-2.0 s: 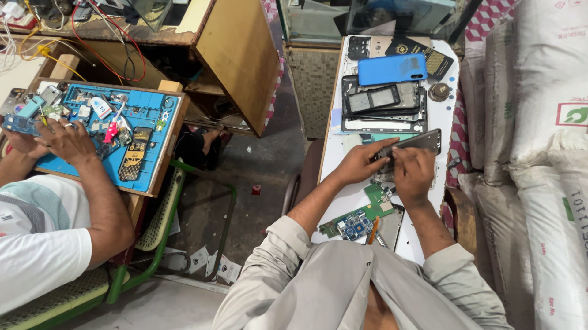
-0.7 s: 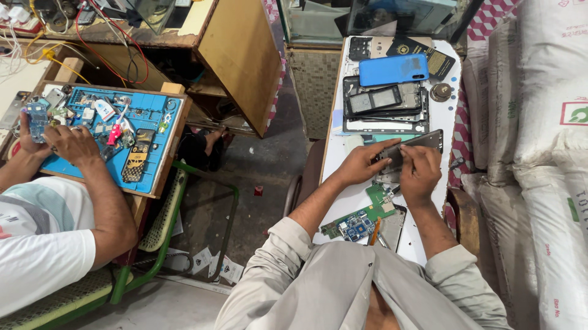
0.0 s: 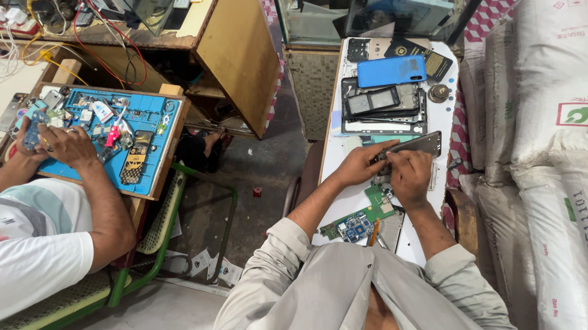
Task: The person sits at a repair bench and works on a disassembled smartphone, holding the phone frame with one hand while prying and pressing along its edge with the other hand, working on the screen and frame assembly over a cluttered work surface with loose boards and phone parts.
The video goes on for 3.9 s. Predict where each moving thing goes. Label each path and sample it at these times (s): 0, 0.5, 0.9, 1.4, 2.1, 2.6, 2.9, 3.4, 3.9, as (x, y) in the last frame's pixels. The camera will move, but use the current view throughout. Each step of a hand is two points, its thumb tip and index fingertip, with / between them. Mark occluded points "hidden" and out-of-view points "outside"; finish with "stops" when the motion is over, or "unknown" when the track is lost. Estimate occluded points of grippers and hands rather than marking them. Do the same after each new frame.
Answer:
right hand: (391, 154)/(387, 149) (392, 154)/(388, 149) (401, 148)/(399, 143) (398, 151)/(395, 146) (393, 152)/(389, 148) (403, 145)/(403, 141) (404, 144)/(405, 139) (394, 152)/(391, 147) (392, 151)/(392, 147)

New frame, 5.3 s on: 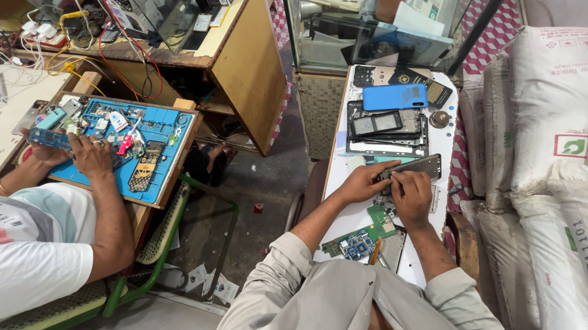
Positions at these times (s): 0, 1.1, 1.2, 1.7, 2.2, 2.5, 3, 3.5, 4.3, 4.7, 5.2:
right hand: (391, 175)/(394, 171) (398, 172)/(400, 169) (386, 178)/(390, 175) (400, 172)/(404, 170) (410, 176)/(412, 175) (407, 177)/(409, 175) (406, 177)/(409, 174) (405, 172)/(409, 169) (407, 173)/(409, 169) (391, 179)/(393, 177) (420, 170)/(423, 169)

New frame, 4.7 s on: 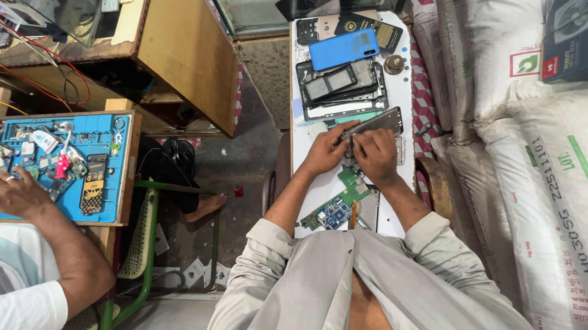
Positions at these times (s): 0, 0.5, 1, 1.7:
right hand: (353, 138)/(354, 135) (380, 122)/(383, 121) (367, 132)/(369, 128) (373, 129)/(374, 126)

